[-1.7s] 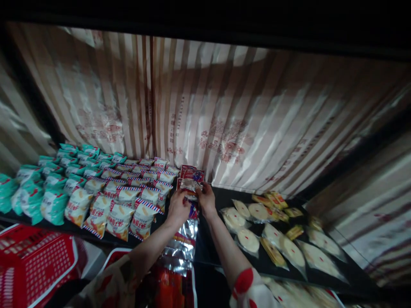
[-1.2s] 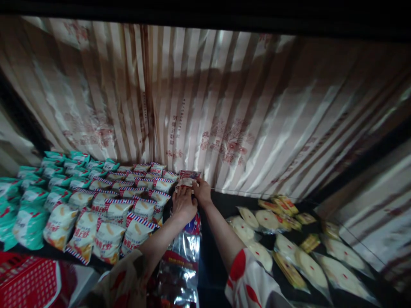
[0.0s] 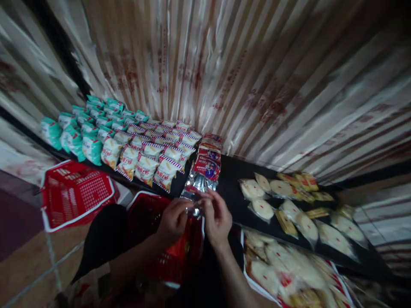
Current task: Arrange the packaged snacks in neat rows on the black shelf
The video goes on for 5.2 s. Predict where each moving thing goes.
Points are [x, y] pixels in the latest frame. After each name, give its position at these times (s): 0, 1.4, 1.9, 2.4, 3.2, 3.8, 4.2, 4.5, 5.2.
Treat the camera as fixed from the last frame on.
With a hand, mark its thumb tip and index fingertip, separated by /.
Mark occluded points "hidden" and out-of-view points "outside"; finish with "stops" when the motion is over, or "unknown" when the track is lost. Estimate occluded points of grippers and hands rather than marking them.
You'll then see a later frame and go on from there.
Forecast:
red and silver snack pouch: hidden hidden [154, 237] [159, 241] [214, 189] [216, 145] stops
right hand: [207, 201]/[206, 190] [159, 229]/[158, 231] [161, 240]/[161, 236] [168, 250]/[167, 240] [226, 199]/[232, 188] [226, 150]/[224, 148] [221, 150]/[219, 148] stops

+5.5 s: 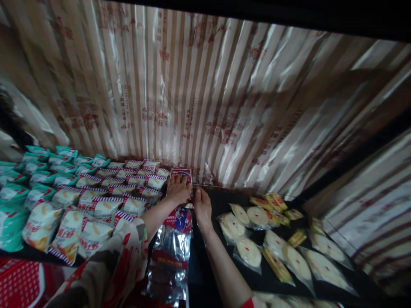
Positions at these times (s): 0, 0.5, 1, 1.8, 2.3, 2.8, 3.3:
red and silver snack pouch: [173, 242] [174, 242] [173, 242] [166, 239] [163, 237] stops
left hand: [190, 184]/[186, 178] [192, 191]/[186, 181] [191, 191]/[187, 182] [186, 190]/[182, 181] [183, 189]/[180, 180] stops
right hand: [199, 191]/[195, 188] [199, 209]/[191, 203] [198, 207]/[187, 205] [191, 204]/[179, 206] [186, 202]/[176, 207] stops

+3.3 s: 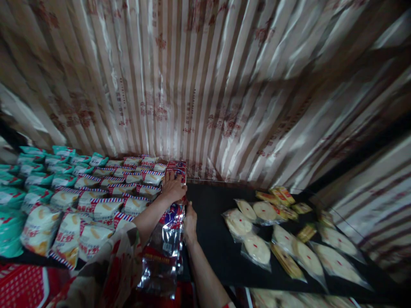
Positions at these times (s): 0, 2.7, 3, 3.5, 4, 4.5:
red and silver snack pouch: hidden outside outside outside outside [177, 229]
red and silver snack pouch: [165, 240] [147, 253] stops
left hand: [185, 186]/[181, 175] outside outside outside outside [166, 258]/[160, 230]
right hand: [191, 200]/[179, 203] outside unknown

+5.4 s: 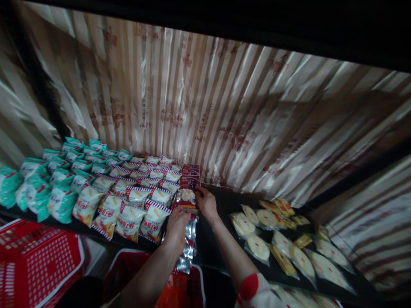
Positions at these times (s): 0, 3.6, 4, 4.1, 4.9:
red and silver snack pouch: hidden hidden [123, 298] outside outside
right hand: [198, 192]/[195, 188] [102, 280]/[100, 281] [128, 279]/[125, 285] [134, 286]/[134, 290] outside

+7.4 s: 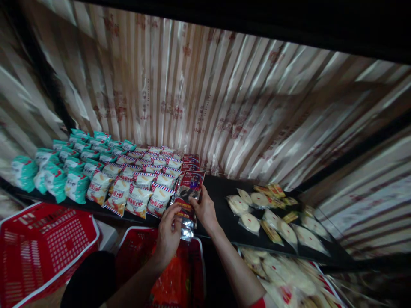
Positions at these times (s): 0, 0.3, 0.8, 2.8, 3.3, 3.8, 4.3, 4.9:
red and silver snack pouch: hidden hidden hidden [149, 280] outside [167, 292] [183, 275] [204, 245]
right hand: [192, 197]/[199, 182] [191, 193]/[195, 184] [195, 189]/[196, 183] [147, 296]/outside outside [178, 294]/[171, 295] [193, 290]/[185, 281] [210, 255]/[207, 247]

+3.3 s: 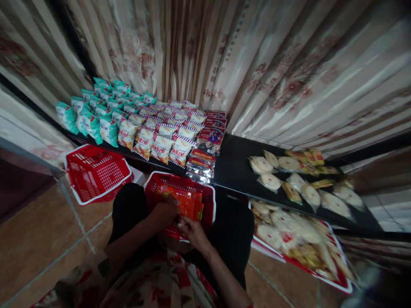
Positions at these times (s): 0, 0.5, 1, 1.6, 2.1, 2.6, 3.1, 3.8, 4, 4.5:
red and silver snack pouch: [176, 221] [187, 212] [202, 204] [224, 187] [219, 156] [216, 142] [221, 130] [219, 113] stops
left hand: [174, 215]/[177, 217] [174, 193]/[173, 183] [197, 213]/[195, 211] [213, 196]/[208, 184] [209, 169]/[204, 160] [209, 160]/[208, 153] [211, 148]/[216, 144] [218, 124]/[222, 124] [218, 123]/[223, 125] [222, 123]/[227, 124]
right hand: [178, 225]/[175, 220] [197, 214]/[191, 215] [210, 213]/[203, 208] [230, 193]/[226, 190] [229, 161]/[231, 156] [226, 146]/[231, 140] [230, 135]/[234, 130] [225, 116]/[224, 116] [225, 116]/[223, 117] [226, 117]/[223, 119]

